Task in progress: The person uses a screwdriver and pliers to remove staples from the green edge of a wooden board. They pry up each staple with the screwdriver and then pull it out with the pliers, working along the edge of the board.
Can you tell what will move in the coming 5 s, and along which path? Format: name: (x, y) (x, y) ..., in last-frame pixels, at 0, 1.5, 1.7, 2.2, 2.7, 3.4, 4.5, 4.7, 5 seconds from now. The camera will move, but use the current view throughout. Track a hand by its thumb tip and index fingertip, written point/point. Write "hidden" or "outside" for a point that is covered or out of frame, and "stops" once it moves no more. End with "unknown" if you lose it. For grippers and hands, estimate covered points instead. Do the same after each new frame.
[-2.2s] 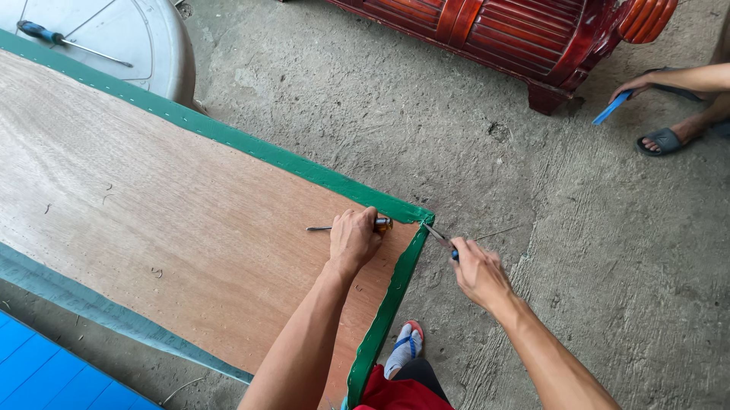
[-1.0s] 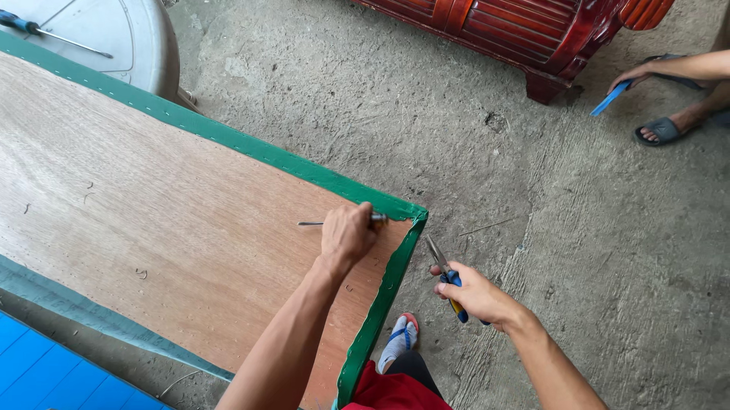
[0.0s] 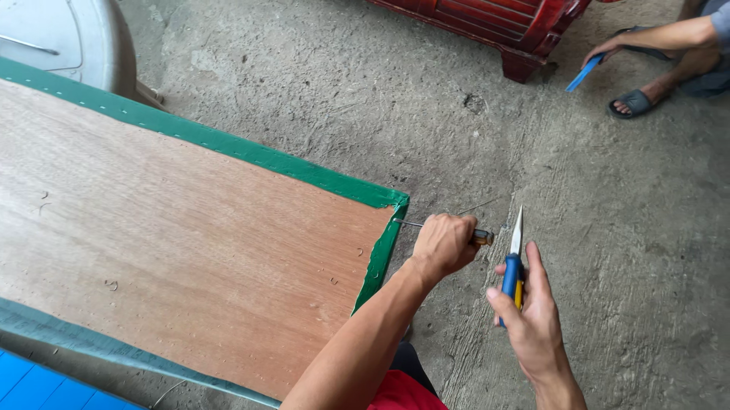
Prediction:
amber-handled screwdriver: (479, 237) (483, 229) (468, 234) (470, 253) (474, 241) (467, 242) (406, 245) (433, 312) (347, 246)
blue and yellow needle-nose pliers: (513, 265) (576, 255) (502, 261) (511, 320) (502, 292) (569, 255) (535, 274) (480, 258) (414, 266)
left hand: (476, 240)/(465, 238) (481, 237)/(468, 234) (466, 237)/(457, 233) (455, 254)/(454, 254) (474, 244)/(461, 243) (467, 248)/(454, 245) (428, 289)/(419, 277) (424, 301)/(416, 297) (355, 247)/(339, 249)
right hand: (491, 290)/(533, 247) (544, 267)/(604, 239) (481, 284)/(512, 242) (511, 339)/(516, 308) (491, 317)/(509, 278) (524, 268)/(592, 246) (521, 289)/(528, 257) (470, 279)/(463, 246) (427, 285)/(396, 261)

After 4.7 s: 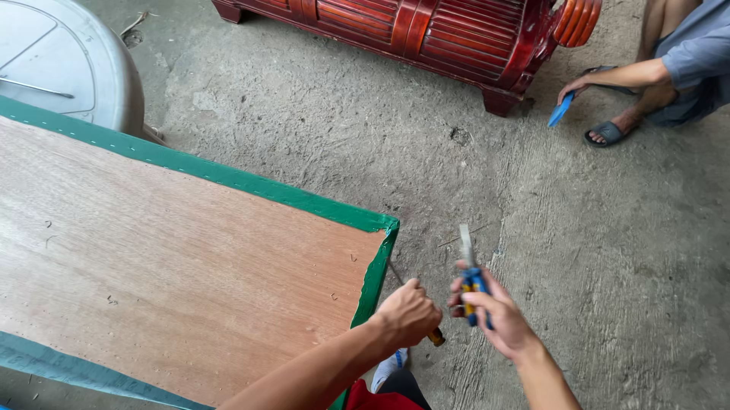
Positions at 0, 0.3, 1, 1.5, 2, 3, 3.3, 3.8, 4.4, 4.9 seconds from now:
amber-handled screwdriver: (432, 333) (346, 270) (327, 281) (325, 283) (323, 280) (326, 283) (325, 285) (323, 287) (348, 250) (392, 268)
blue and yellow needle-nose pliers: (472, 276) (411, 286) (417, 286) (413, 291) (403, 283) (415, 283) (406, 267) (418, 282) (431, 275) (478, 313)
left hand: (423, 322)/(414, 318) (353, 271)/(339, 274) (327, 285)/(320, 287) (324, 287)/(317, 289) (319, 288)/(315, 288) (323, 290)/(319, 289) (324, 291)/(318, 291) (318, 295)/(314, 294) (357, 252)/(347, 245) (403, 272)/(386, 276)
right hand: (465, 296)/(456, 265) (423, 304)/(394, 283) (430, 295)/(398, 286) (425, 301)/(392, 284) (405, 300)/(400, 287) (426, 291)/(396, 285) (400, 277)/(393, 272) (427, 286)/(396, 284) (429, 295)/(424, 268) (475, 334)/(470, 305)

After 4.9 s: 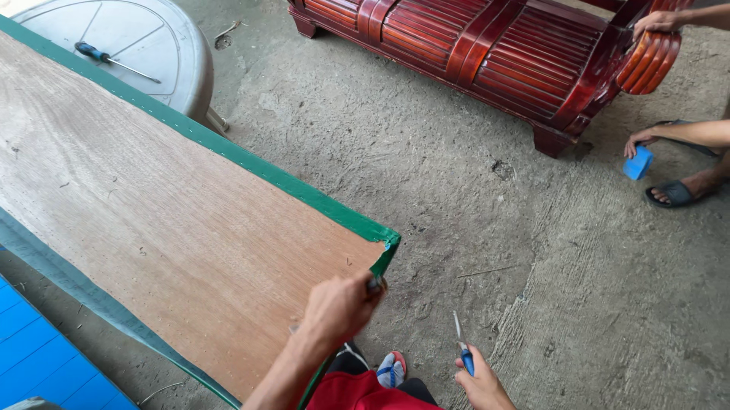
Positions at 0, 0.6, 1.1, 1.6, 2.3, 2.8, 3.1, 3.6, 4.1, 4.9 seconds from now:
amber-handled screwdriver: (372, 285) (476, 268) (478, 266) (471, 262) (461, 265) (460, 266) (466, 267) (465, 256) (462, 257) (468, 310)
blue and yellow needle-nose pliers: (465, 352) (508, 265) (505, 246) (514, 242) (521, 264) (488, 279) (507, 282) (510, 294) (483, 270) (498, 297)
left hand: (381, 291)/(366, 291) (475, 273)/(466, 264) (485, 268)/(466, 266) (482, 253)/(464, 260) (466, 264)/(452, 259) (463, 269)/(451, 264) (460, 274)/(453, 270) (458, 261)/(454, 260) (464, 263)/(454, 259) (456, 310)/(449, 306)
right hand: (456, 372)/(460, 342) (487, 290)/(517, 249) (488, 271)/(515, 236) (497, 272)/(529, 231) (494, 284)/(523, 238) (481, 304)/(493, 256) (492, 304)/(511, 260) (495, 313)/(515, 277) (480, 291)/(497, 249) (502, 322)/(484, 290)

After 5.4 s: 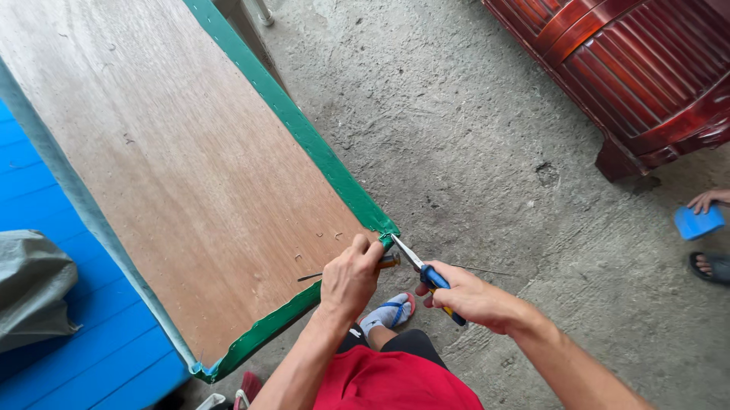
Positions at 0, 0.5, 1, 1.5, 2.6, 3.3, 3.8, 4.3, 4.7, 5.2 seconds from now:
amber-handled screwdriver: (384, 262) (397, 276) (383, 274) (392, 294) (347, 246) (357, 248) (357, 249) (356, 252) (355, 256) (359, 257)
blue and yellow needle-nose pliers: (429, 273) (432, 257) (415, 275) (437, 275) (449, 314) (507, 403) outside outside outside outside
left hand: (379, 257)/(378, 250) (386, 277)/(384, 269) (383, 275)/(378, 259) (383, 296)/(382, 260) (361, 247)/(354, 237) (374, 252)/(362, 237) (372, 256)/(360, 244) stops
right hand: (431, 302)/(418, 288) (429, 275)/(428, 275) (404, 283)/(412, 264) (426, 287)/(426, 266) (437, 321)/(438, 306) outside/(497, 404) outside outside outside outside

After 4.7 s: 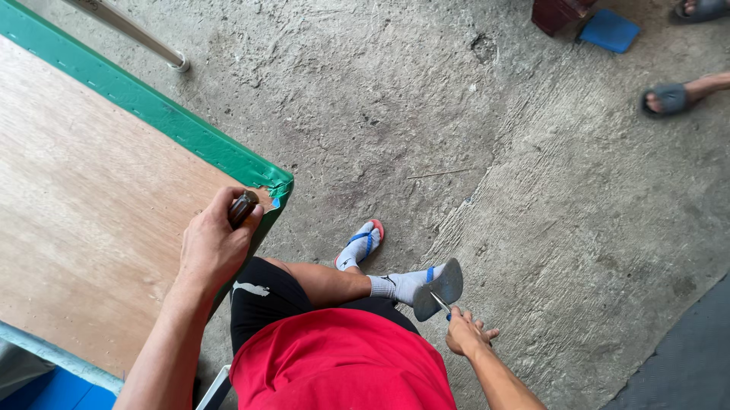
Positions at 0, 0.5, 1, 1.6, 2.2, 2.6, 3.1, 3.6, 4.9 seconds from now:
amber-handled screwdriver: (241, 208) (245, 209) (242, 202) (253, 208) (242, 172) (363, 163) (349, 154) (339, 149) (338, 156)
blue and yellow needle-nose pliers: (448, 313) (449, 316) (456, 312) (364, 204) (343, 180) (398, 183) (371, 172) (404, 169) (446, 155)
left hand: (258, 207)/(245, 194) (263, 208)/(248, 197) (262, 202)/(247, 194) (259, 218)/(259, 198) (248, 180)/(240, 169) (366, 172)/(351, 164) (354, 164)/(340, 157) (347, 157)/(330, 152) (346, 159)/(327, 157)
right hand: (454, 332)/(454, 312) (455, 329)/(453, 317) (451, 326)/(446, 308) (361, 230)/(352, 203) (334, 201)/(334, 172) (376, 204)/(413, 141) (350, 202)/(389, 135) (358, 187)/(437, 128) (399, 185)/(494, 110)

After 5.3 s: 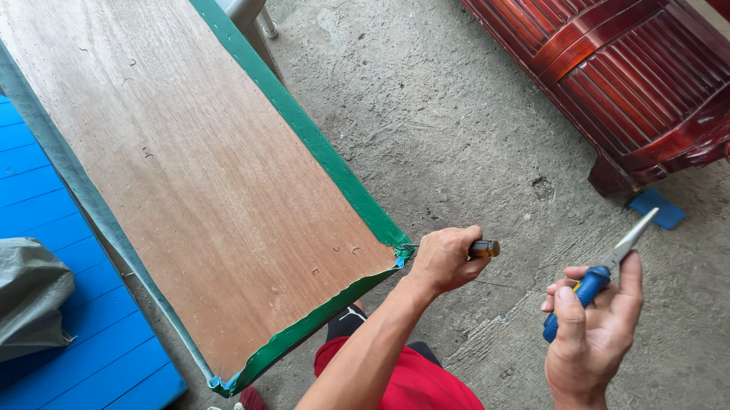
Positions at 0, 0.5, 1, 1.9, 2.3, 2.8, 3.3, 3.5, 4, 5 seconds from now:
amber-handled screwdriver: (480, 248) (475, 244) (475, 243) (471, 248) (480, 245) (467, 254) (391, 216) (360, 234) (382, 297) (395, 290)
blue and yellow needle-nose pliers: (598, 276) (590, 266) (562, 270) (552, 264) (542, 273) (544, 303) (441, 296) (441, 283) (443, 261) (450, 279)
left hand: (486, 255)/(470, 247) (483, 250)/(468, 245) (484, 251)/(469, 245) (474, 252)/(463, 246) (477, 253)/(467, 248) (454, 258)/(454, 258) (401, 222)/(387, 219) (372, 237)/(359, 240) (378, 299)/(375, 295) (394, 298)/(394, 263)
right hand: (563, 291)/(625, 253) (559, 289)/(615, 246) (533, 292)/(584, 250) (518, 270)/(559, 236) (522, 288)/(553, 256) (531, 316)/(554, 288) (449, 323)/(434, 282) (452, 309)/(428, 278) (444, 281)/(442, 276) (446, 300)/(441, 271)

